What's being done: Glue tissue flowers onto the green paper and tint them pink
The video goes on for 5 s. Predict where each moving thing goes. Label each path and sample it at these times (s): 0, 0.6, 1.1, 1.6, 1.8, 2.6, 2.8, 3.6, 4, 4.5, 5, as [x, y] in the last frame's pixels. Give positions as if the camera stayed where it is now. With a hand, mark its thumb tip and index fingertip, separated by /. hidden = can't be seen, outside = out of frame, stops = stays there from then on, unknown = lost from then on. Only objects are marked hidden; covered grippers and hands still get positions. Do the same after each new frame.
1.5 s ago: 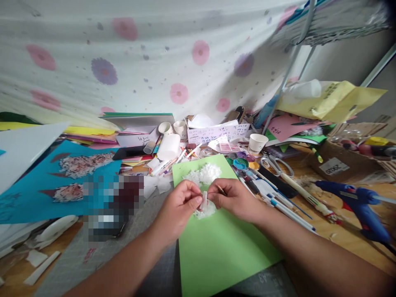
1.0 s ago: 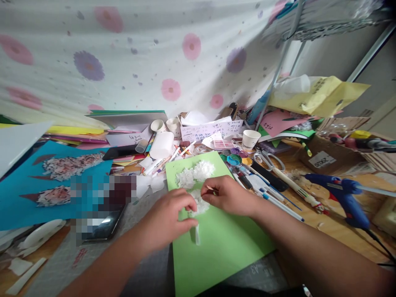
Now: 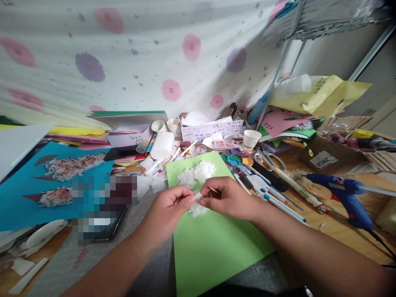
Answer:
thin patterned craft stick tool: [213, 191] [211, 187] [221, 183] [210, 189] [211, 187] [213, 189] [213, 192] [214, 191] [213, 194] stops
small white tissue piece: [198, 196] [198, 195] [195, 187] [201, 190] [201, 188] [205, 191] [205, 192] [207, 200] [206, 202] hidden hidden
left hand: [196, 195]/[193, 206] [201, 198]/[201, 191] [196, 184]/[195, 184] [201, 187]/[198, 188] [201, 186]/[198, 187] [204, 190]/[201, 192] [204, 189]/[201, 191] [203, 198]/[202, 201] [202, 198]/[203, 202] [197, 200]/[198, 205] [200, 210]/[206, 209]
right hand: [200, 203]/[205, 203] [202, 193]/[211, 199] [213, 168]/[210, 180] [208, 181]/[212, 191] [209, 179]/[212, 188] [211, 183]/[214, 190] [210, 186]/[215, 194] [213, 182]/[216, 190] [212, 187]/[215, 195] [211, 192]/[214, 198] [213, 188]/[216, 194]

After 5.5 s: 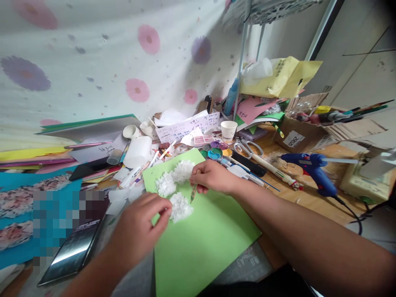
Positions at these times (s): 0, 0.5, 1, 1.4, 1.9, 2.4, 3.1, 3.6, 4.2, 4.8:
thin patterned craft stick tool: [194, 190] [192, 185] [192, 184] [194, 181] [194, 191] [192, 194] [193, 187] [193, 190] [193, 194] [189, 198]
small white tissue piece: hidden [136, 196] [141, 197] [180, 195] [190, 201] hidden hidden hidden hidden hidden
left hand: [164, 208]/[167, 212] [131, 200]/[140, 189] [144, 188]/[142, 193] [182, 188]/[179, 193] [189, 194]/[188, 200] [169, 195]/[171, 197] [134, 195]/[136, 197] [137, 196]/[141, 197] [181, 225]/[186, 214] [178, 226]/[186, 215]
right hand: [192, 182]/[195, 187] [190, 176]/[194, 181] [190, 176]/[193, 181] [193, 170]/[195, 176] [190, 183]/[194, 190] [188, 187]/[193, 192] [191, 179]/[198, 183] [190, 184]/[198, 187] [190, 185]/[198, 188] [185, 193]/[194, 196]

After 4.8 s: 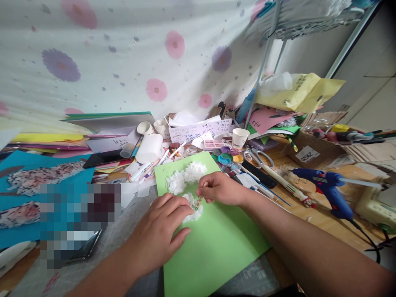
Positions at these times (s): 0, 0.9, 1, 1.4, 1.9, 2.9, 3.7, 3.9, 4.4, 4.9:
thin patterned craft stick tool: [199, 199] [202, 195] [202, 197] [200, 193] [201, 185] [201, 184] [205, 189] [202, 193] [198, 202] [203, 191]
small white tissue piece: hidden hidden hidden hidden [141, 191] [143, 193] [193, 201] [193, 204] [193, 207] [189, 206]
left hand: [186, 226]/[194, 216] [186, 232]/[193, 223] [187, 234]/[194, 225] [176, 215]/[179, 217] [134, 191]/[137, 187] [140, 193]/[142, 191] [195, 205]/[188, 210] [193, 206]/[188, 211] [191, 209]/[187, 210] [187, 211]/[189, 206]
right hand: [196, 194]/[204, 198] [197, 189]/[205, 195] [198, 190]/[206, 195] [199, 185]/[206, 191] [201, 176]/[205, 184] [203, 175]/[207, 182] [205, 177]/[211, 184] [201, 185]/[208, 192] [196, 197]/[200, 202] [201, 182]/[208, 188]

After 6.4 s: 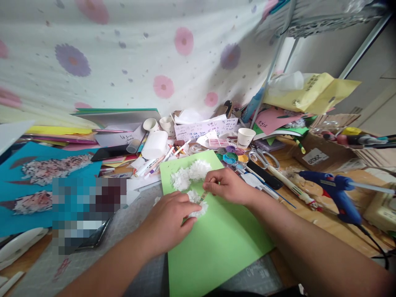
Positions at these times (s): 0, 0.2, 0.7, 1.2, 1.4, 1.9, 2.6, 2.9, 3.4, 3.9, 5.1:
thin patterned craft stick tool: [205, 194] [205, 196] [207, 193] [206, 193] [206, 193] [205, 193] [209, 184] [207, 189] [201, 187] [202, 191] [205, 190]
small white tissue piece: hidden hidden [130, 196] [134, 196] [137, 199] [140, 196] [194, 206] [190, 208] [195, 205] [196, 200] [189, 203]
left hand: [192, 217]/[201, 215] [188, 211]/[196, 209] [131, 181]/[134, 185] [127, 200]/[132, 197] [132, 197]/[135, 200] [135, 199]/[145, 188] [197, 196]/[195, 201] [191, 199]/[187, 206] [194, 195]/[191, 200] [194, 194]/[191, 200] [189, 206]/[190, 205]
right hand: [204, 186]/[209, 192] [204, 188]/[210, 195] [203, 187]/[210, 195] [203, 187]/[208, 195] [203, 186]/[209, 194] [203, 186]/[209, 194] [209, 176]/[214, 183] [205, 179]/[211, 186] [200, 181]/[204, 188] [203, 182]/[208, 190] [203, 178]/[212, 186]

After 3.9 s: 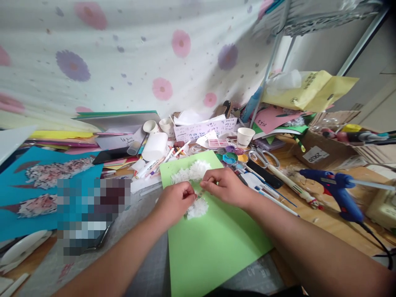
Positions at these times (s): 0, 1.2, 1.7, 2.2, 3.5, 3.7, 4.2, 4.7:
left hand: [194, 195]/[191, 200] [190, 207]/[190, 206] [186, 204]/[189, 208] [187, 201]/[189, 207] stops
right hand: [202, 183]/[208, 190] [203, 179]/[212, 187] [203, 178]/[212, 187] [198, 185]/[205, 193] [198, 187]/[205, 196] [198, 186]/[205, 193] [198, 187]/[204, 195] [197, 191]/[203, 199]

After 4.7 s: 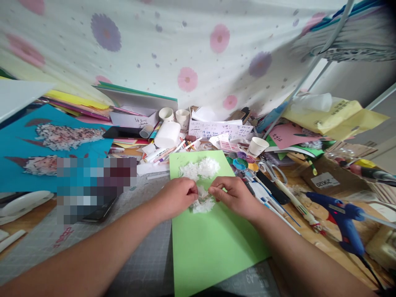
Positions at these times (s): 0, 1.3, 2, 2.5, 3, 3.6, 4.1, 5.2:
thin patterned craft stick tool: [209, 195] [215, 186] [213, 180] [217, 179] [223, 181] [216, 181] [213, 186] [210, 193]
small white tissue piece: hidden [144, 168] [174, 176] [195, 186] [199, 186] [196, 186] [200, 194] [202, 193]
left hand: [195, 195]/[195, 200] [135, 166]/[137, 168] [177, 172]/[170, 175] [200, 185]/[186, 186] [201, 191]/[189, 189] [201, 188]/[196, 184] [205, 187]/[197, 191] [200, 195]/[196, 198]
right hand: [210, 188]/[213, 197] [218, 178]/[220, 187] [223, 176]/[219, 181] [229, 173]/[224, 179] [232, 175]/[228, 181] [228, 176]/[224, 182] [221, 179]/[217, 187] [212, 183]/[212, 191]

